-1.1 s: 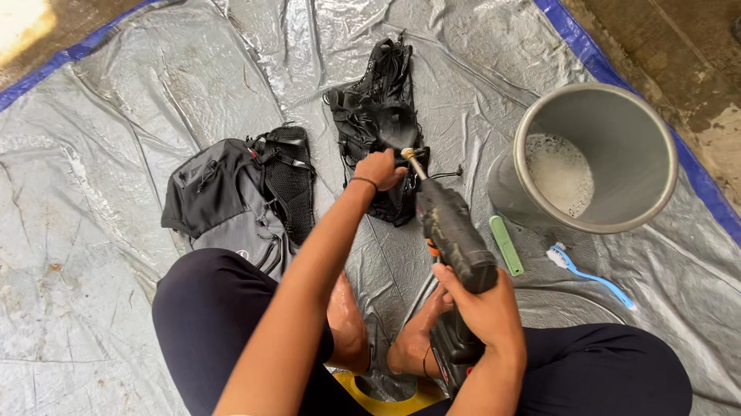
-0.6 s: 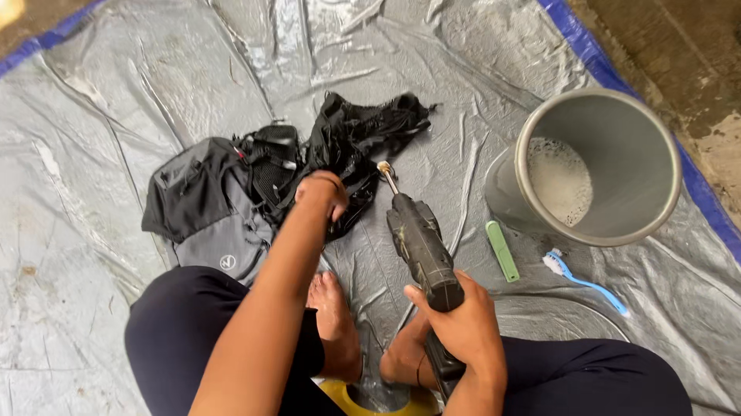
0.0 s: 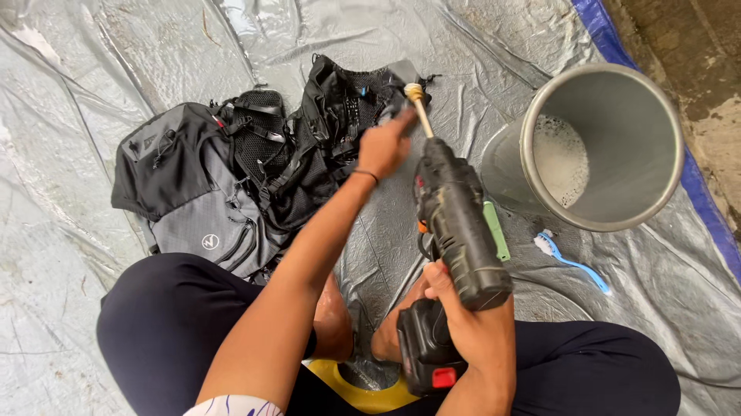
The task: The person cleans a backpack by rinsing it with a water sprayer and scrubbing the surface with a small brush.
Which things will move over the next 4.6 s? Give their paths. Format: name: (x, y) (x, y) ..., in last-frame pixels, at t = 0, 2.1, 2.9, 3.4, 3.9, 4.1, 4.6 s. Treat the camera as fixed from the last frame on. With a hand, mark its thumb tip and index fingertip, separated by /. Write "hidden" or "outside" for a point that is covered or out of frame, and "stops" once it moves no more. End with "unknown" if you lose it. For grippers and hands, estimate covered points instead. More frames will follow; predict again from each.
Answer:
black mesh vest-style backpack: (342, 129) (333, 151) (329, 148) stops
black cordless water sprayer: (459, 225) (417, 244) (468, 266) (460, 241) (440, 229) (463, 229) (483, 240)
left hand: (407, 147)/(407, 127) (417, 210)/(414, 185) (389, 203)/(385, 170) (385, 200)/(374, 161) (391, 203)/(377, 166) stops
right hand: (433, 274)/(434, 288) (393, 288)/(404, 295) (440, 302)/(445, 312) (450, 290)/(458, 296) (475, 276)/(483, 273) (489, 277)/(498, 264) (498, 290)/(515, 275)

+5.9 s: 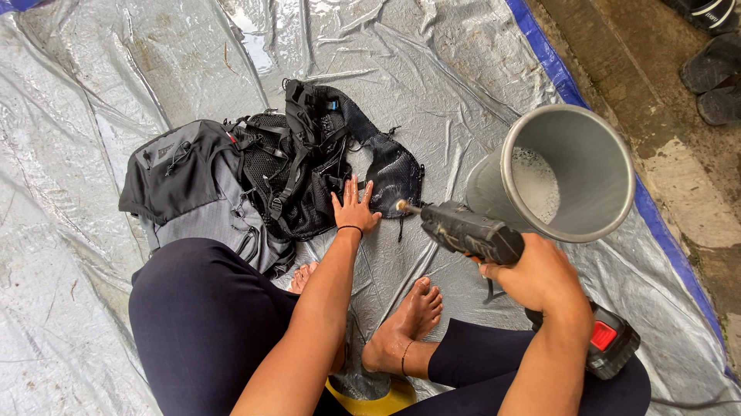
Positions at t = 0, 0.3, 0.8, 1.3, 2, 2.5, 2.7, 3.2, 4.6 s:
black mesh vest-style backpack: (328, 162) (327, 161) (328, 161) (330, 161) (368, 161) (376, 176) (381, 187) (382, 178) (368, 184)
black cordless water sprayer: (472, 233) (483, 218) (489, 219) (477, 238) (519, 237) (495, 239) (493, 236) (441, 205) (485, 223)
left hand: (385, 217)/(372, 182) (385, 216)/(373, 182) (384, 216)/(373, 182) (385, 199)/(374, 189) (388, 198)/(381, 177) (420, 248)/(395, 208) (432, 247)/(400, 229) (406, 202)/(383, 181) (407, 259)/(387, 233)
right hand: (487, 276)/(495, 268) (493, 261)/(495, 253) (497, 258)/(500, 252) (488, 281)/(500, 275) (526, 285)/(545, 292) (505, 287)/(536, 292) (502, 283)/(528, 287) (443, 240)/(458, 239) (487, 260)/(497, 263)

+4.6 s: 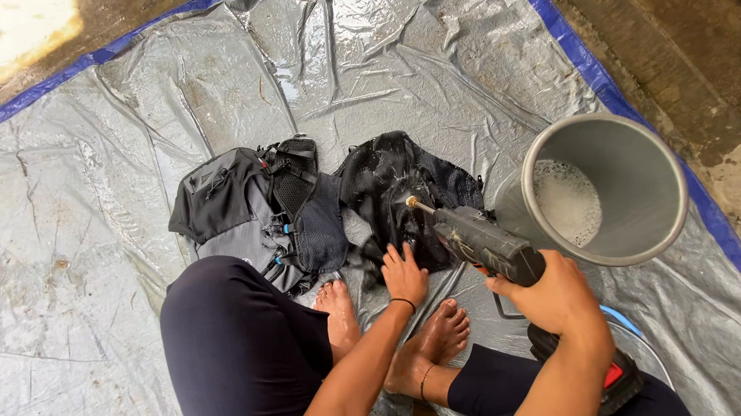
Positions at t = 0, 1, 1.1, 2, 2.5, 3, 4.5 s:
black mesh vest-style backpack: (388, 202) (403, 216) (405, 212) (396, 195) stops
black cordless water sprayer: (489, 245) (498, 242) (498, 237) (472, 249) (481, 267) (458, 283) (438, 286)
left hand: (427, 278)/(407, 250) (422, 195)/(414, 164) (432, 197)/(420, 168) (366, 201)/(354, 188) (369, 215)/(357, 188) (400, 271)/(380, 237) (404, 261)/(380, 231)
right hand: (490, 285)/(504, 288) (501, 283)/(528, 288) (498, 281)/(523, 285) (475, 293)/(510, 301) (487, 320)/(520, 328) (475, 332)/(493, 327) (457, 328)/(479, 331)

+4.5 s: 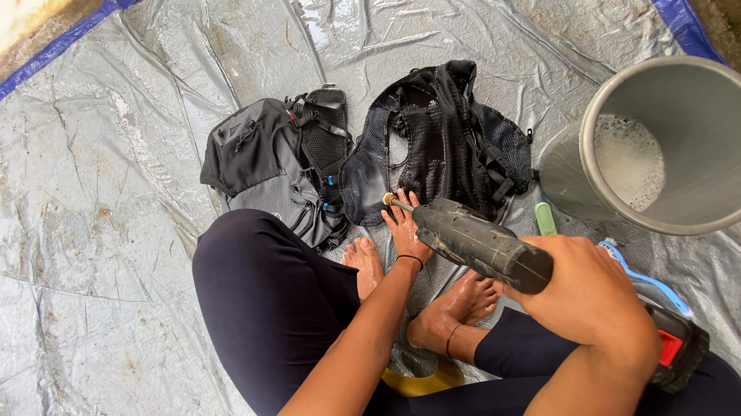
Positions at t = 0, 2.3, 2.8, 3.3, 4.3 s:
black cordless water sprayer: (480, 245) (423, 222) (429, 204) (501, 195) (551, 219)
left hand: (435, 221)/(412, 188) (428, 218)/(412, 194) (429, 214)/(396, 184) (441, 215)/(406, 177) (410, 154)/(378, 126)
right hand: (499, 289)/(524, 293) (434, 269)/(448, 265) (420, 246)/(449, 246) (487, 242)/(516, 248) (541, 253)/(578, 244)

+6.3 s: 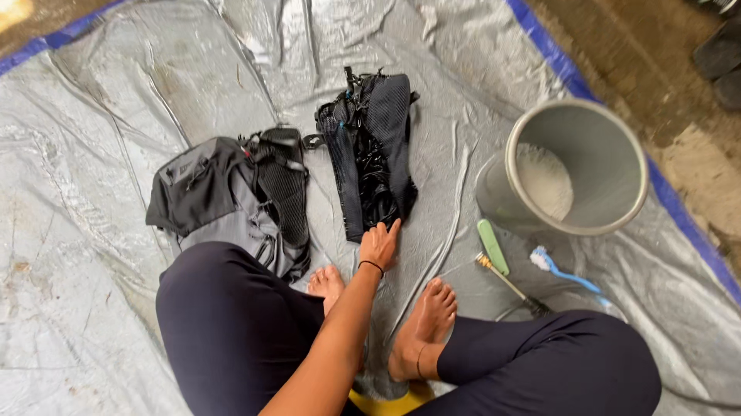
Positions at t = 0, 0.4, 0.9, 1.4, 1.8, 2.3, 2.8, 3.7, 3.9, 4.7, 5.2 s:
black mesh vest-style backpack: (370, 156) (372, 182) (366, 177) (370, 183) (383, 194) (380, 189) (382, 193) (371, 177) (383, 180) (382, 182) (398, 185)
green scrub brush: (493, 246) (493, 246) (493, 246) (493, 246) (493, 246) (493, 246) (493, 246) hidden hidden (411, 250) (416, 245)
left hand: (394, 241)/(402, 219) (404, 266)/(394, 246) (391, 246)/(383, 230) (394, 253)/(376, 230) (475, 295)/(473, 290) (470, 249)/(470, 256) (380, 198)/(379, 193) (320, 144)/(319, 141) (348, 190)/(347, 184) (347, 186)/(342, 179) (360, 139)/(353, 150)

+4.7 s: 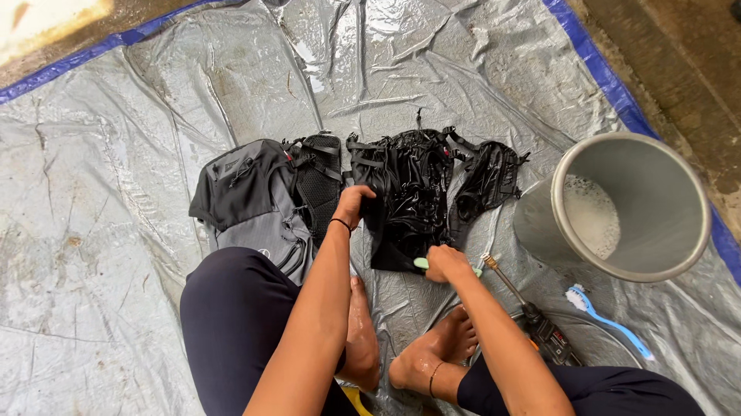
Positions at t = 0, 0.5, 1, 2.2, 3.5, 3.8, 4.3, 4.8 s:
black mesh vest-style backpack: (417, 194) (434, 199) (430, 202) (423, 197) (395, 193) (393, 195) (388, 198) (386, 197)
green scrub brush: (440, 266) (445, 261) (448, 268) (439, 265) hidden (592, 184) (420, 228) (452, 197)
left hand: (382, 195)/(378, 188) (401, 150)/(392, 160) (411, 225)/(407, 205) (381, 183)/(381, 180) (396, 238)/(410, 223) (409, 259)/(419, 220) (420, 273)/(413, 242) (428, 282)/(413, 243)
right hand: (425, 276)/(430, 271) (435, 282)/(443, 262) (438, 277)/(445, 269) (424, 282)/(439, 277) (550, 235)/(557, 243) (580, 199)/(559, 188) (426, 240)/(436, 233) (440, 214)/(458, 215)

